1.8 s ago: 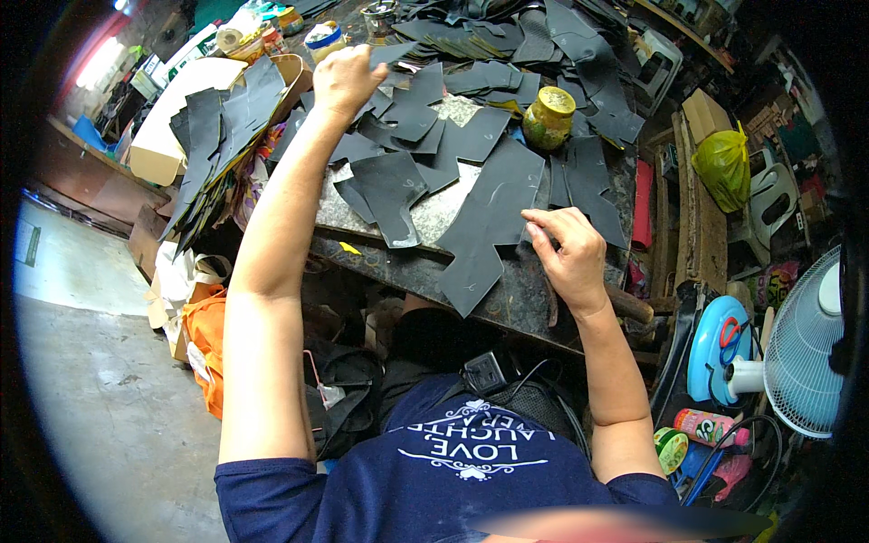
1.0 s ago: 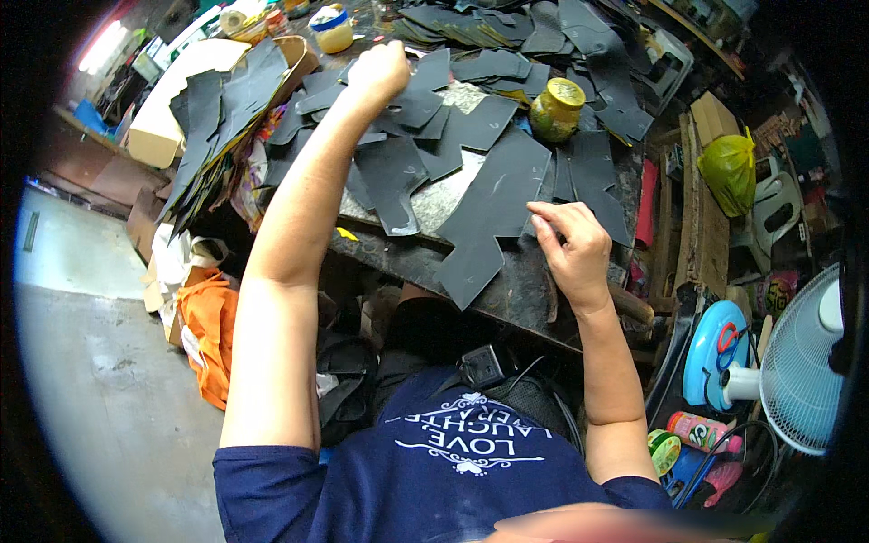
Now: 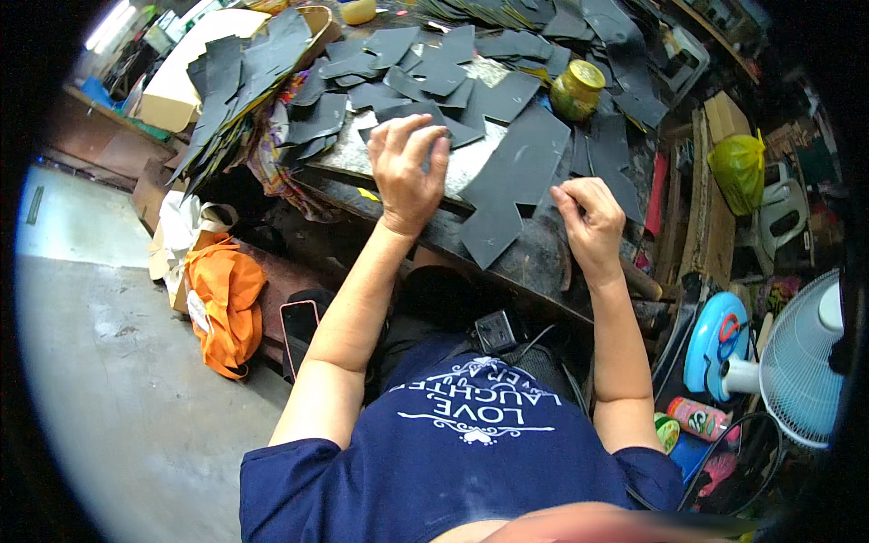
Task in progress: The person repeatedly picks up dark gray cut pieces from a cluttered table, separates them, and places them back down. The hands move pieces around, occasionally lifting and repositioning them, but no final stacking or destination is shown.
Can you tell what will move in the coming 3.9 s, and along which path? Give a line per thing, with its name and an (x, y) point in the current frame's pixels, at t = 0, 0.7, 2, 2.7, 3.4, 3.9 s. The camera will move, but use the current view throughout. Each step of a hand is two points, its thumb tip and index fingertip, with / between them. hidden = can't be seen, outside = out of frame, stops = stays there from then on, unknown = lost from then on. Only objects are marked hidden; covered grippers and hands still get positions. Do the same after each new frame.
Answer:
short dark gray piece with glued edge: (418, 117) (418, 117) (418, 117) (429, 148) (422, 149) (372, 142)
long dark gray seamed piece: (481, 109) (481, 109) (481, 109) (481, 109) (483, 109) (499, 132)
left hand: (443, 140)/(440, 130) (378, 122)/(375, 115) (387, 126)/(380, 114) (408, 134)/(400, 115) (442, 184)/(415, 154) (371, 183)/(352, 166)
right hand: (554, 192)/(564, 197) (559, 189)/(553, 164) (545, 197)/(541, 184) (545, 193)/(542, 181) (532, 80)/(539, 84) (557, 68)/(559, 62)

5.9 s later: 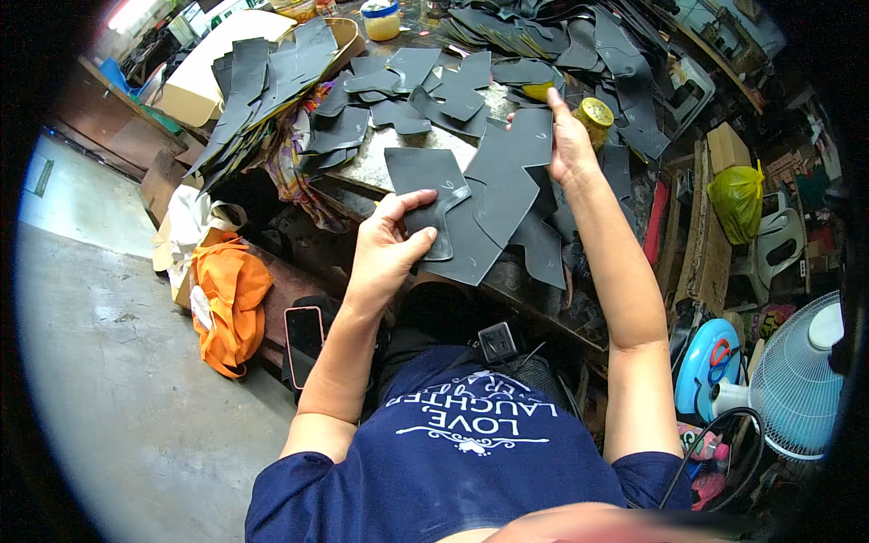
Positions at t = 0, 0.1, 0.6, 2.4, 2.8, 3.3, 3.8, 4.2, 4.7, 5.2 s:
short dark gray piece with glued edge: (428, 187) (426, 186) (403, 201) (478, 134) (476, 131) (487, 134) (499, 133) (497, 128) (506, 135) (572, 129)
long dark gray seamed piece: (497, 194) (497, 194) (472, 215) (544, 267) (541, 267) (520, 260) (533, 278) (526, 279) (520, 280) (533, 293)
left hand: (435, 231)/(432, 193) (436, 236)/(435, 197) (409, 252)/(408, 208) (479, 172)/(484, 142) (480, 172)/(483, 142) (506, 208)/(486, 132) (512, 217)/(496, 138) (527, 207)/(508, 158) (521, 191)/(511, 161) (557, 226)/(540, 145)
right hand: (552, 91)/(527, 101) (541, 94)/(519, 103) (549, 81)/(546, 85) (529, 204)/(528, 177) (530, 201)/(526, 175) (536, 190)/(534, 180) (543, 190)/(535, 179) (533, 190)/(534, 193) (539, 188)/(532, 201) (590, 169)/(588, 182)

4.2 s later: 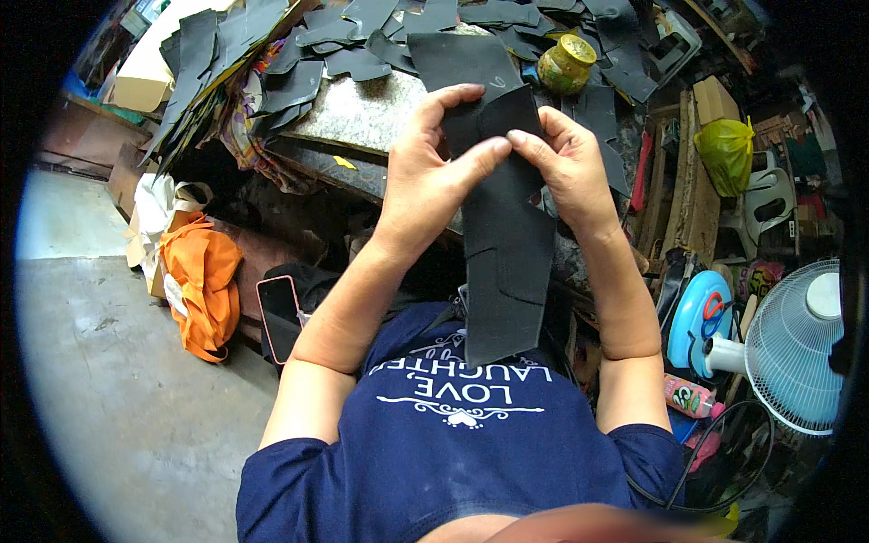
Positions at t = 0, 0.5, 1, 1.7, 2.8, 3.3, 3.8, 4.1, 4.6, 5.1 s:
short dark gray piece with glued edge: (464, 64) (475, 70) (551, 61) (509, 26) (441, 71) (438, 98) (458, 50) (469, 40) (488, 26) (495, 31)
long dark gray seamed piece: (506, 228) (499, 231) (517, 244) (434, 158) (399, 194) (393, 201) (424, 163) (430, 145) (452, 90) (455, 107)
claw hammer: (603, 256) (603, 256) (603, 256) (603, 256) (439, 108) (506, 65) (434, 88) (432, 57) (433, 124) (527, 136)
left hand: (503, 147)/(478, 95) (495, 130)/(481, 96) (539, 168)/(515, 76) (404, 145)/(402, 120) (387, 171)/(369, 108) (381, 176)/(364, 111) (389, 166)/(373, 110) (389, 151)/(375, 110) (404, 106)/(392, 84) (415, 116)/(401, 84)
right hand: (509, 130)/(510, 132) (516, 126)/(508, 142) (574, 105)/(573, 119) (581, 216)/(590, 177) (461, 115)/(466, 95) (520, 93)/(527, 67) (449, 103)/(460, 90) (462, 86)/(465, 61) (449, 136)/(459, 117) (541, 163)/(540, 154)

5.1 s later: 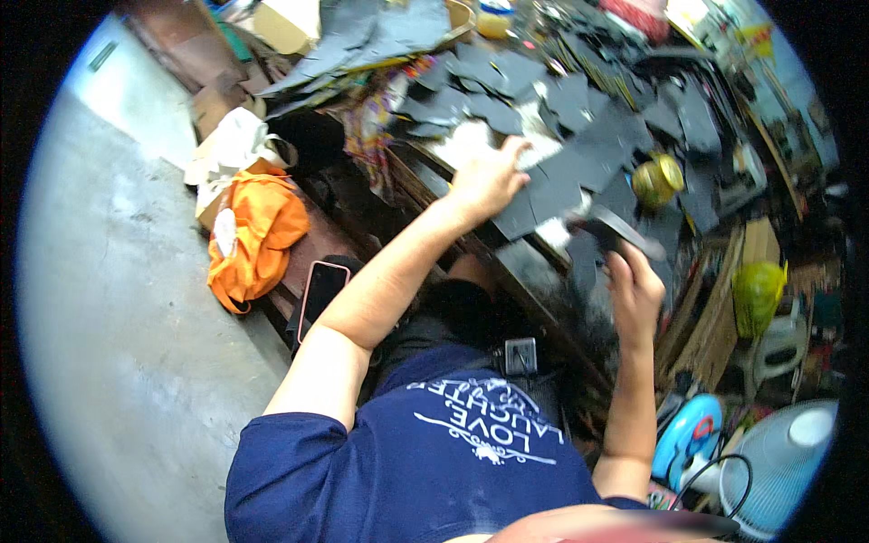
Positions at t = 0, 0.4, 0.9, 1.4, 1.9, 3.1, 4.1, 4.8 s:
short dark gray piece with glued edge: (614, 136) (604, 52) (421, 7) hidden hidden hidden hidden hidden
long dark gray seamed piece: (559, 186) (528, 124) (418, 38) hidden hidden hidden hidden hidden
long dark gray notched piece: (597, 233) (597, 233) (597, 233) (597, 233) (597, 233) (597, 233) (602, 230) (573, 200)
claw hammer: (611, 233) (620, 272) (614, 283) stops
bunch of gray pieces with yellow undersides: (407, 30) (407, 30) (407, 30) (413, 6) outside (436, 29) (445, 23) (445, 23)
left hand: (524, 180)/(524, 148) (492, 102)/(505, 90) (422, 39)/(399, 41) (396, 16)/(396, 8) (356, 2)/outside (413, 31)/(423, 20) (577, 228)/(593, 190) (532, 199)/(555, 178)
right hand: (613, 259)/(613, 251) (620, 301)/(632, 277) (615, 300)/(627, 277) (613, 302)/(625, 279) (612, 304)/(623, 279) (620, 303)/(634, 288) (613, 321)/(628, 306) (664, 282)/(669, 276)

